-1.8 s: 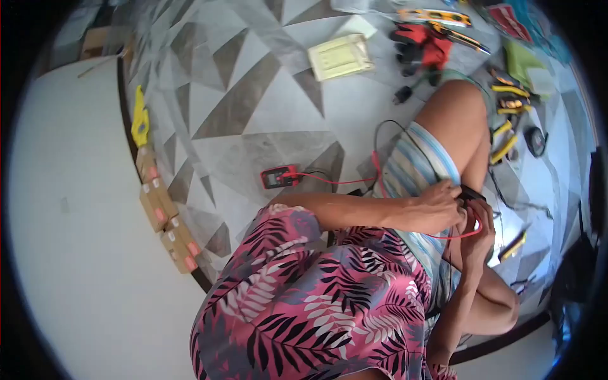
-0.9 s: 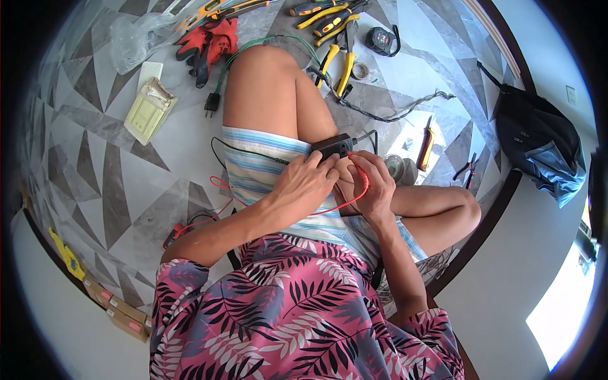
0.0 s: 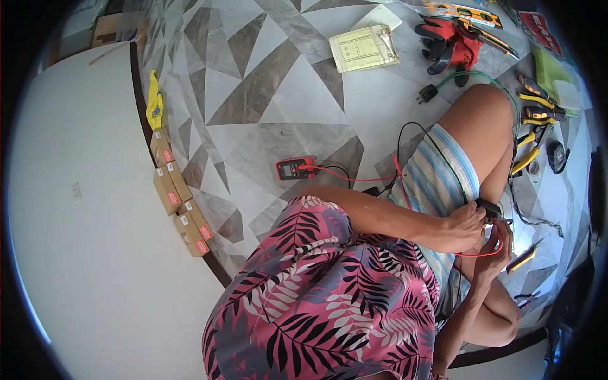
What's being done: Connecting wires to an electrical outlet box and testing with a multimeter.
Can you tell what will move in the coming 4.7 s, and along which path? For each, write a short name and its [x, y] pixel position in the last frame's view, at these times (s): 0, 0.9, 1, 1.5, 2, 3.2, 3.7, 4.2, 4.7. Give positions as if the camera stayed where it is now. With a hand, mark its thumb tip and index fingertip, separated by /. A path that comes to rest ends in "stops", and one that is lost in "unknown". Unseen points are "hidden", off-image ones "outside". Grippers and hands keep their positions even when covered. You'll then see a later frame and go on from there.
black electrical outlet box: [488, 208] [490, 210] [489, 210] [491, 210] [488, 210] [506, 220] stops
black plug with green wires: [427, 93] [427, 93] [427, 93] [427, 93] [427, 93] [427, 93] [424, 92] [438, 100] [430, 81]
red multimeter probe: [500, 237] [501, 237] [501, 236] [502, 237] [496, 235] [469, 227] [487, 222] [510, 176] [457, 77]
left hand: [464, 239]/[471, 225] [467, 238]/[471, 227] [467, 238]/[471, 227] [469, 238]/[472, 228] [467, 235]/[470, 228] [448, 226]/[457, 212] [424, 92]/[413, 80] [435, 114]/[430, 94] [432, 89]/[424, 76]
right hand: [496, 230]/[497, 221] [497, 230]/[498, 223] [497, 229]/[498, 222] [499, 229]/[500, 221] [494, 230]/[497, 222] [452, 231]/[458, 224] [469, 224]/[481, 216] [481, 183]/[502, 169] [440, 96]/[447, 69]

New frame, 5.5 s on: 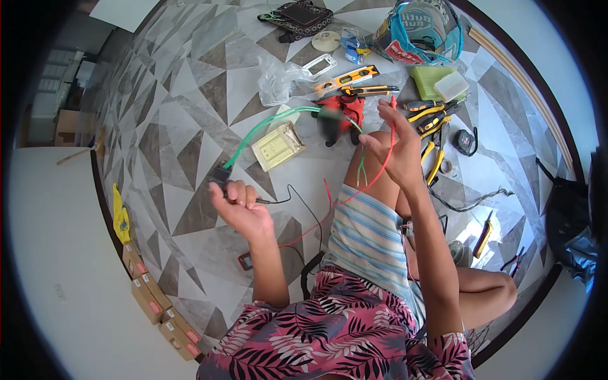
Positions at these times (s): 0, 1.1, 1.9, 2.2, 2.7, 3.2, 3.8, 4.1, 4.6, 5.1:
black plug with green wires: [220, 176] [346, 161] [344, 161] [348, 160] [348, 159] [343, 154] [331, 149] [335, 149] [330, 150] [343, 149]
red multimeter probe: [393, 114] [361, 157] [362, 157] [362, 156] [363, 156] [418, 201] [428, 228] [397, 277] [390, 280] [397, 277]
black multimeter probe: [260, 200] [321, 177] hidden hidden hidden hidden hidden hidden hidden hidden
left hand: [209, 184]/[228, 193] [329, 169]/[330, 163] [334, 165]/[333, 158] [340, 164]/[335, 153] [339, 160]/[341, 152] [333, 154]/[337, 148] [342, 140]/[333, 143] [346, 140]/[334, 142] [341, 141]/[327, 142] [352, 142]/[338, 143]
right hand: [366, 136]/[379, 111] [350, 172]/[351, 156] [351, 172]/[352, 156] [351, 171]/[352, 156] [351, 168]/[353, 155] [407, 211]/[406, 192] [409, 237]/[422, 219] [389, 288]/[394, 270] [391, 284]/[388, 273] [400, 280]/[395, 271]

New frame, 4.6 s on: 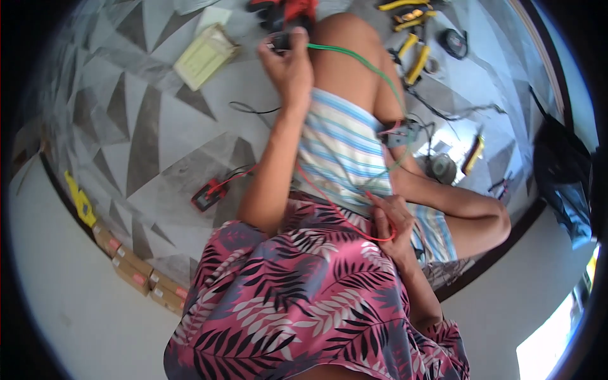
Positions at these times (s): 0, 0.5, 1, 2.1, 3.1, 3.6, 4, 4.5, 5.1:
black plug with green wires: [283, 42] [303, 39] [304, 38] [292, 39] [308, 37] [293, 38] [287, 41] [302, 40] [309, 38]
red multimeter probe: [376, 204] [385, 200] [383, 200] [388, 211] [395, 220] [392, 225] hidden hidden hidden
left hand: [298, 29]/[279, 33] [315, 30]/[294, 33] [315, 27]/[296, 31] [308, 28]/[291, 34] [321, 26]/[298, 28] [310, 29]/[292, 34] [301, 29]/[283, 34] [313, 28]/[295, 32] [321, 28]/[301, 30]
right hand: [377, 209]/[372, 195] [389, 205]/[381, 192] [388, 205]/[381, 193] [384, 218]/[384, 209] [393, 244]/[393, 213] [391, 203]/[389, 197] [373, 198]/[374, 198] [384, 194]/[385, 199] [387, 199]/[389, 200]

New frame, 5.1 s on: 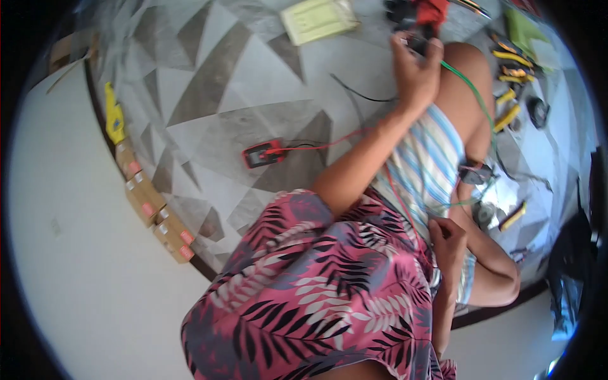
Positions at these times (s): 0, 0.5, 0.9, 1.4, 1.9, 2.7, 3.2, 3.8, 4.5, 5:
black plug with green wires: [419, 46] [408, 42] [417, 46] [413, 44] [415, 45] [405, 46] [403, 42] [409, 47] stops
left hand: [435, 43]/[412, 35] [428, 41]/[403, 34] [438, 43]/[411, 33] [430, 40]/[406, 34] [431, 40]/[410, 34] [422, 41]/[401, 37] [423, 38]/[404, 39] [424, 44]/[404, 38] [384, 47]/[379, 42] [394, 44]/[386, 42]
right hand: [433, 222]/[433, 223] [428, 214]/[429, 213] [431, 210]/[430, 213] [430, 208]/[429, 218] [430, 209]/[430, 217] [425, 210]/[427, 216] [440, 224]/[441, 222] [446, 73]/[450, 60] [439, 67]/[438, 64] [437, 69]/[438, 66]

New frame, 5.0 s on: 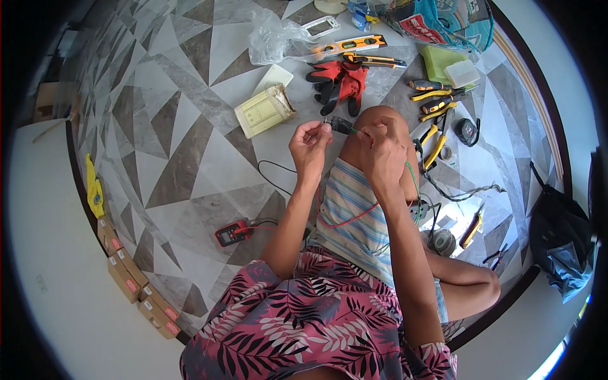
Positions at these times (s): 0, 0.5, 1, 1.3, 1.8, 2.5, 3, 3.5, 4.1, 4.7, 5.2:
black plug with green wires: [342, 125] [338, 126] [334, 125] [336, 126] [329, 127] [325, 127] [334, 128] stops
left hand: [327, 124]/[322, 123] [339, 123]/[323, 122] [342, 120]/[315, 120] [345, 121]/[322, 115] [337, 124]/[317, 120] [335, 123]/[315, 119] [347, 124]/[326, 121] stops
right hand: [364, 136]/[365, 133] [362, 136]/[366, 132] [361, 135]/[365, 132] [382, 149]/[381, 136] [422, 244]/[421, 239] [378, 257]/[380, 256] [386, 254]/[387, 255] stops

